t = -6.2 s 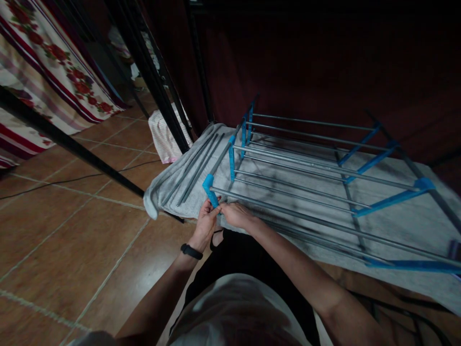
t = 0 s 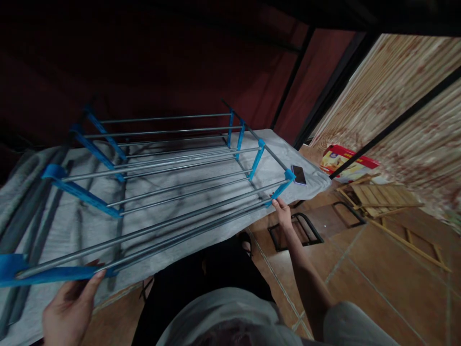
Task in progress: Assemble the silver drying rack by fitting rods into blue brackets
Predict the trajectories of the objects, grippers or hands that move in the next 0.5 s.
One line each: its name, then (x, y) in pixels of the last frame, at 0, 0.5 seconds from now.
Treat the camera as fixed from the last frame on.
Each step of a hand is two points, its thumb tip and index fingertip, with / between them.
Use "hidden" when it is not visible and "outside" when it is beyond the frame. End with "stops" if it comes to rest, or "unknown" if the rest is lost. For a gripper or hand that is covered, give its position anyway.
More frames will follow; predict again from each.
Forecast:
silver drying rack with blue brackets: (184, 183) (198, 186)

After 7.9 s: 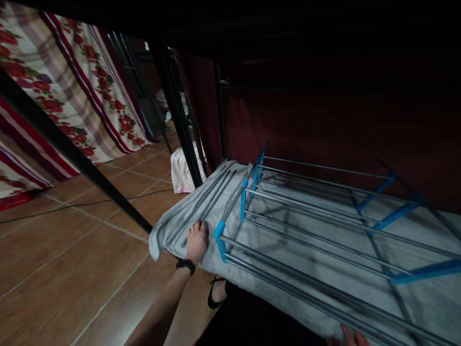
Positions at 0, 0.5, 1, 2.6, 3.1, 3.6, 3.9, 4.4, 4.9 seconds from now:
silver metal rod: (215, 202) (218, 203) (220, 203) hidden hidden (326, 293) (318, 287) (317, 261) (329, 254)

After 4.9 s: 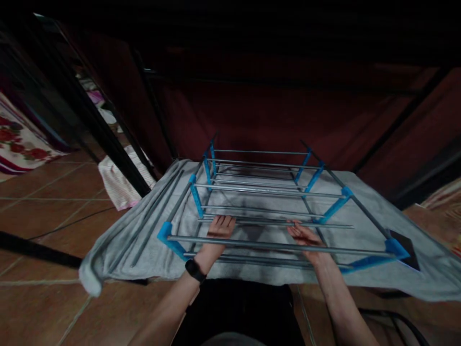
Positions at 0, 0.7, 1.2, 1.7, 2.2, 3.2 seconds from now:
silver metal rod: (274, 223) (272, 213) (272, 213) (274, 213) (279, 213) (262, 208)
left hand: (227, 227)/(236, 220) (218, 229)/(225, 220) (214, 262)/(227, 251) (212, 273)/(226, 262) (215, 270)/(229, 260) (229, 247)/(240, 236)
right hand: (296, 225)/(296, 222) (286, 216)/(287, 217) (284, 215)/(285, 216) (284, 215)/(287, 219) (286, 215)/(286, 215) (283, 207)/(283, 211)

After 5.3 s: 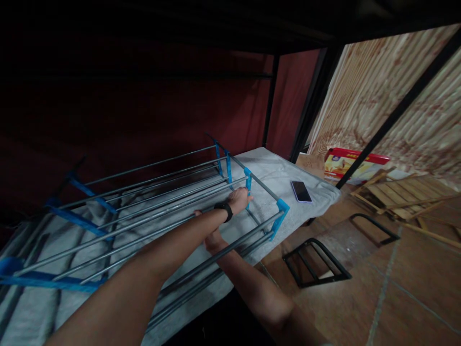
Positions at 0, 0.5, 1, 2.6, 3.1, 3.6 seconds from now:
silver metal rod: (180, 223) (177, 230) (177, 229) (176, 230) (163, 227) (163, 227)

